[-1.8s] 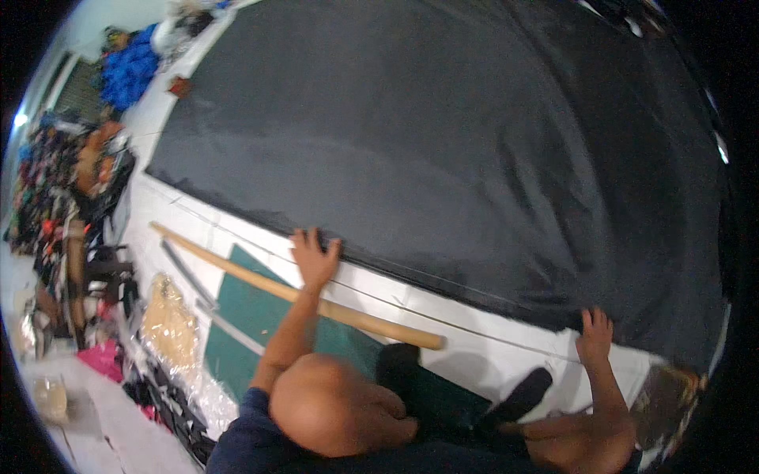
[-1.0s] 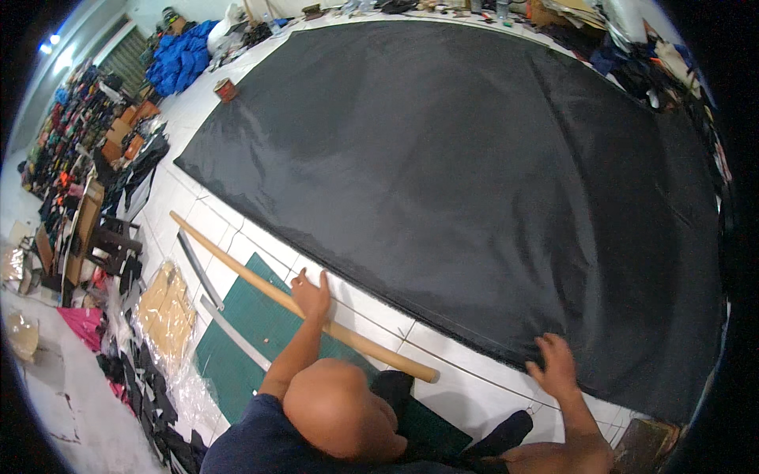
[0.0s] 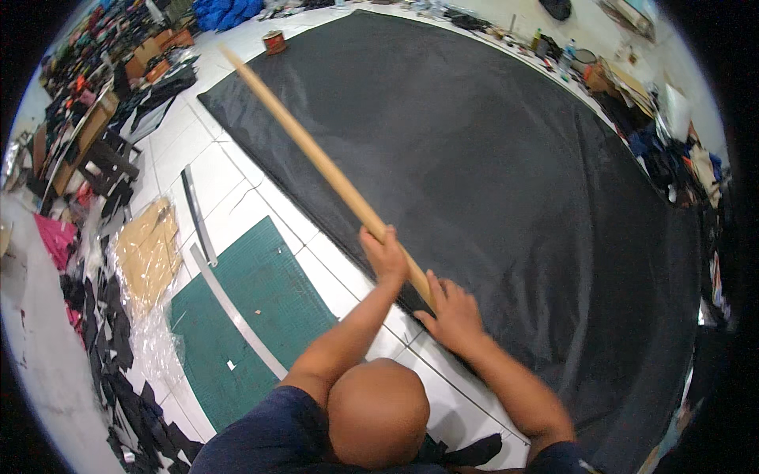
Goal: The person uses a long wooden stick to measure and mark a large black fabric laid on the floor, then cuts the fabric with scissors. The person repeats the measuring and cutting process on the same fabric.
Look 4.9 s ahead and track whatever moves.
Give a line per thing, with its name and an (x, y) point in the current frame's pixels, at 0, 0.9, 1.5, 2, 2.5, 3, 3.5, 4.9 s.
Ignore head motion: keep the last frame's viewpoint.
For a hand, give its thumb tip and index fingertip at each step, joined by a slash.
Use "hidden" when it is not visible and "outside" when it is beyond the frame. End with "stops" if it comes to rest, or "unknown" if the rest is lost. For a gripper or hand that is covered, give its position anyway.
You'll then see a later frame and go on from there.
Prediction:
long wooden stick: (332, 174) (298, 176) (336, 205) (381, 231) (419, 211) (433, 228) (544, 232) (509, 243)
left hand: (386, 227)/(366, 224) (326, 266)/(300, 263) (322, 267)/(297, 263) (361, 236)/(344, 219) (360, 250)/(345, 234) (387, 254)/(360, 233) (429, 301)/(415, 268) (426, 287)/(414, 254)
right hand: (424, 312)/(439, 273) (324, 211)/(331, 195) (403, 285)/(408, 264) (438, 308)/(442, 287) (470, 323)/(477, 303) (472, 311)/(480, 291) (538, 331)/(552, 318) (517, 334)/(527, 321)

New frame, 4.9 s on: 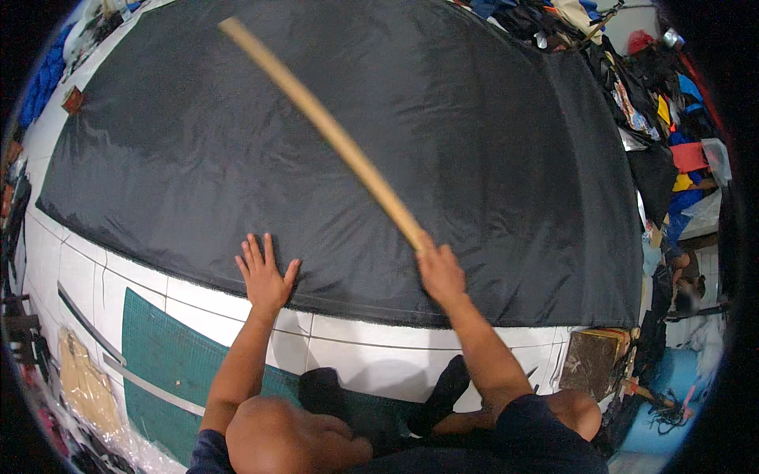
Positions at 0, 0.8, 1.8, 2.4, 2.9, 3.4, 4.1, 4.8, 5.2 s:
long wooden stick: (362, 166) (398, 139) (217, 138) (130, 193) (157, 136) outside (210, 21) (285, 35) (272, 65)
left hand: (297, 262)/(265, 236) (284, 258)/(255, 235) (207, 185)/(182, 183) (226, 194)/(210, 191) (231, 202)/(206, 200) (236, 204)/(211, 200) (237, 204)/(213, 202) (226, 200)/(203, 195) (216, 194)/(191, 187)
right hand: (423, 256)/(427, 236) (439, 226)/(448, 202) (314, 196)/(307, 171) (143, 198)/(139, 185) (186, 128)/(182, 118) (247, 12)/(247, 7) (218, 31)/(220, 25) (357, 81)/(353, 67) (331, 121)/(331, 104)

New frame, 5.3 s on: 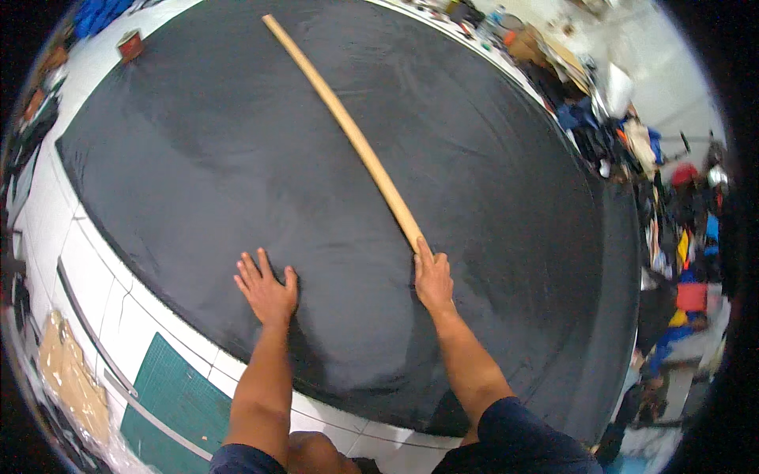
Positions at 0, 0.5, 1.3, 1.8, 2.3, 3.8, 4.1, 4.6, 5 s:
long wooden stick: (377, 172) (528, 280) (439, 272) (562, 353) (393, 256) (195, 369) stops
black scissors: hidden hidden outside outside outside outside (489, 472) (472, 470) (467, 462)
left hand: (286, 269)/(257, 251) (269, 260)/(242, 241) (320, 358)/(289, 334) (312, 362)/(296, 345) (313, 364)/(296, 351) (296, 354)/(278, 328) (304, 366)/(311, 345) (429, 430)/(444, 406) (451, 432)/(458, 419)
right hand: (421, 259)/(426, 239) (518, 331)/(527, 319) (462, 377)/(471, 362) (534, 388)/(546, 380) (449, 361)/(456, 342) (525, 432)/(531, 424) outside/(488, 473) outside (454, 473)/(454, 473)

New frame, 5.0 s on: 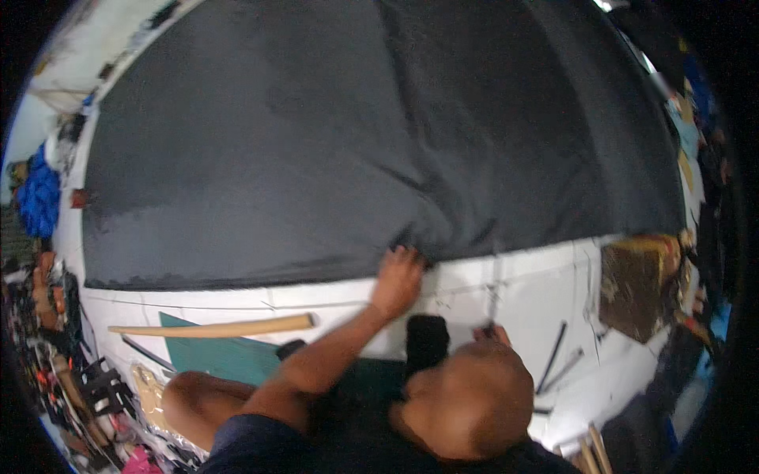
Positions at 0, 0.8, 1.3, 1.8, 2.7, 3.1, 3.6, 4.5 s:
black scissors: (492, 318) (443, 306) (439, 297) (435, 278) (431, 241) (424, 201) (420, 155) (409, 102)
left hand: (416, 279)/(419, 259) (414, 281)/(425, 258) (415, 284)/(425, 260) (415, 291)/(426, 262) (413, 295)/(422, 266) (413, 297)/(423, 266) (417, 298)/(426, 265) (437, 300)/(442, 267)
right hand: (473, 339)/(479, 340) (427, 344)/(433, 346) (430, 327)/(436, 332) (423, 301)/(430, 307) (422, 261)/(432, 276) (413, 216)/(423, 235) (406, 164)/(416, 188) (396, 110)/(411, 133)

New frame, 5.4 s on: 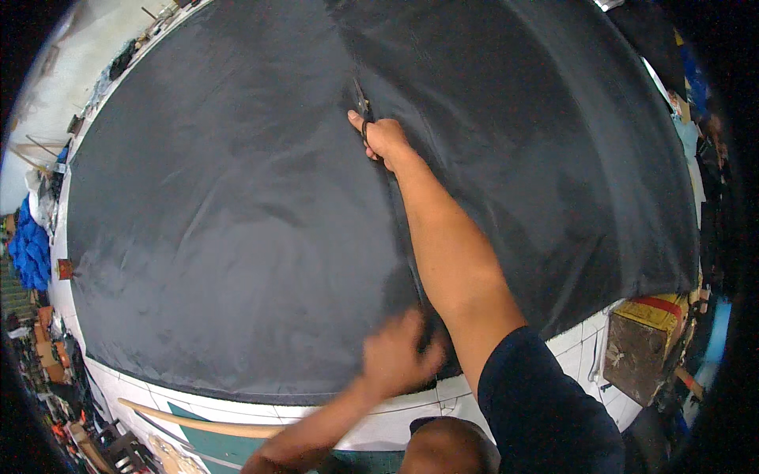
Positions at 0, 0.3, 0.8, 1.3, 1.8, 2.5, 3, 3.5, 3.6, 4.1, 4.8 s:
black scissors: (363, 109) (355, 88) (350, 78) (323, 3) outside outside outside outside outside outside (492, 133)
left hand: (438, 342)/(421, 316) (393, 201)/(356, 166) (399, 221)/(363, 187) (403, 234)/(368, 201) (401, 215)/(363, 187) (325, 45)/(303, 35) (326, 49)/(304, 39) (329, 57)/(306, 46) (332, 56)/(308, 45) (332, 58)/(311, 51) (330, 47)/(307, 38)
right hand: (349, 114)/(366, 142) (349, 118)/(364, 146) (352, 138)/(370, 160) (330, 58)/(346, 80) (326, 29)/(342, 48) (328, 37)/(343, 55) (320, 8)/(335, 20) outside outside outside (479, 144)/(504, 138)

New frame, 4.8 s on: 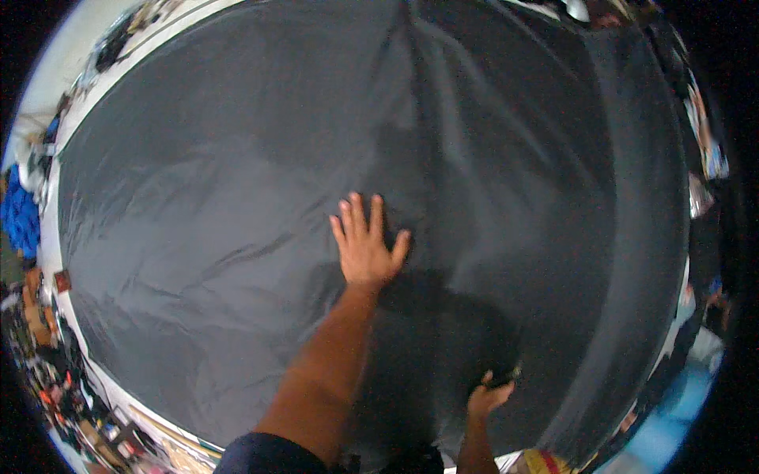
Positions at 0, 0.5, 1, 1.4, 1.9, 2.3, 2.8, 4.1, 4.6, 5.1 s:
black scissors: (504, 378) (523, 373) (496, 470) (466, 469) outside stops
large black fabric: (427, 225) (427, 225) (427, 225) (427, 225) (528, 411) (564, 393) (630, 449) hidden hidden hidden
left hand: (404, 232)/(375, 196) (388, 266)/(332, 210) (247, 473)/(238, 469) (289, 457)/(287, 449) outside outside outside unknown
right hand: (492, 371)/(512, 370) (490, 353)/(515, 358) (478, 449)/(489, 444) (445, 457)/(451, 457) (439, 451)/(446, 449) (516, 456)/(509, 446) outside unknown

